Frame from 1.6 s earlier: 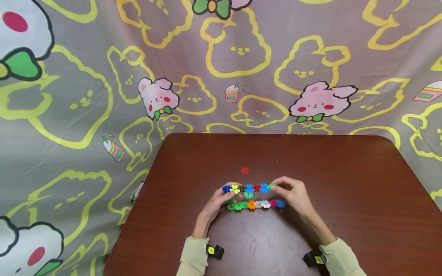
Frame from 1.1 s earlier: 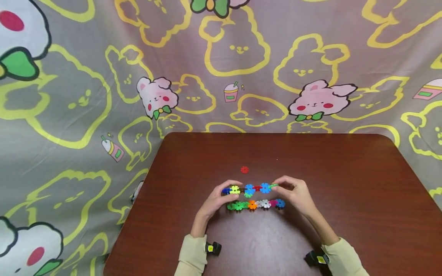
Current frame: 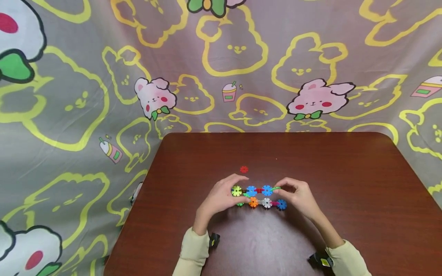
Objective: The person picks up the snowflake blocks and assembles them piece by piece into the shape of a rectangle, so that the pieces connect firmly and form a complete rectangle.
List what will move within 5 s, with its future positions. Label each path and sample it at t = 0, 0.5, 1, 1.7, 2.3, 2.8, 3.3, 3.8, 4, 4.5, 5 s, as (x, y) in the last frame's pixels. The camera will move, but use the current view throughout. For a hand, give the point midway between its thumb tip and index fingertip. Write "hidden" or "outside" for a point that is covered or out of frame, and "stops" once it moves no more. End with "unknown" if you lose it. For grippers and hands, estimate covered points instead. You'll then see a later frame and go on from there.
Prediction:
red snowflake block: (244, 169) (244, 169) (244, 169) (244, 169) (246, 171) (271, 171) (283, 178) (280, 182) stops
left hand: (251, 191) (270, 192) (271, 192) (269, 190) (268, 189) (266, 188) stops
right hand: (274, 191) (272, 192) (272, 192) (268, 176) (246, 172) (268, 174) (282, 176) (279, 180) stops

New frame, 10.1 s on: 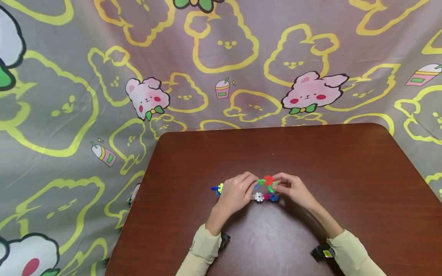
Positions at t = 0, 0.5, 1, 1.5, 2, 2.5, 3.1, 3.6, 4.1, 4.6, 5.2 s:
green snowflake block: (272, 188) (273, 189) (274, 189) (273, 192) (278, 191) (279, 192) (281, 193) (279, 194) (277, 194) stops
right hand: (271, 185) (273, 188) (275, 188) (270, 181) (270, 187) (278, 179) (272, 187) (269, 187) (267, 186) stops

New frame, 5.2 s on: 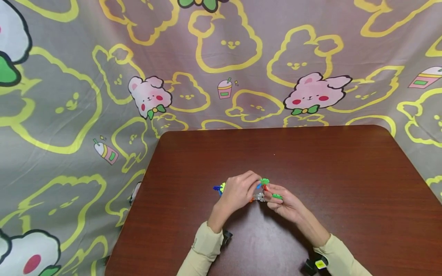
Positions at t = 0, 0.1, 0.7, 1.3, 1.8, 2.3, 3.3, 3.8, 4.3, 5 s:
green snowflake block: (277, 196) (276, 195) (275, 191) (271, 193) (267, 193) stops

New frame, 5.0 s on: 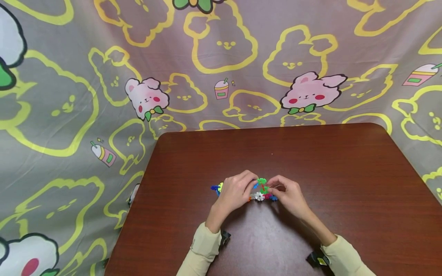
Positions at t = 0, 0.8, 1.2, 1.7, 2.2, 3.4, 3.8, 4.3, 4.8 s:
left hand: (258, 181) (257, 180) (258, 180) (256, 179) (260, 180) (267, 187) (264, 187) stops
right hand: (267, 188) (272, 189) (274, 190) (271, 186) (268, 186) (267, 189) (268, 191) (271, 189) (269, 198)

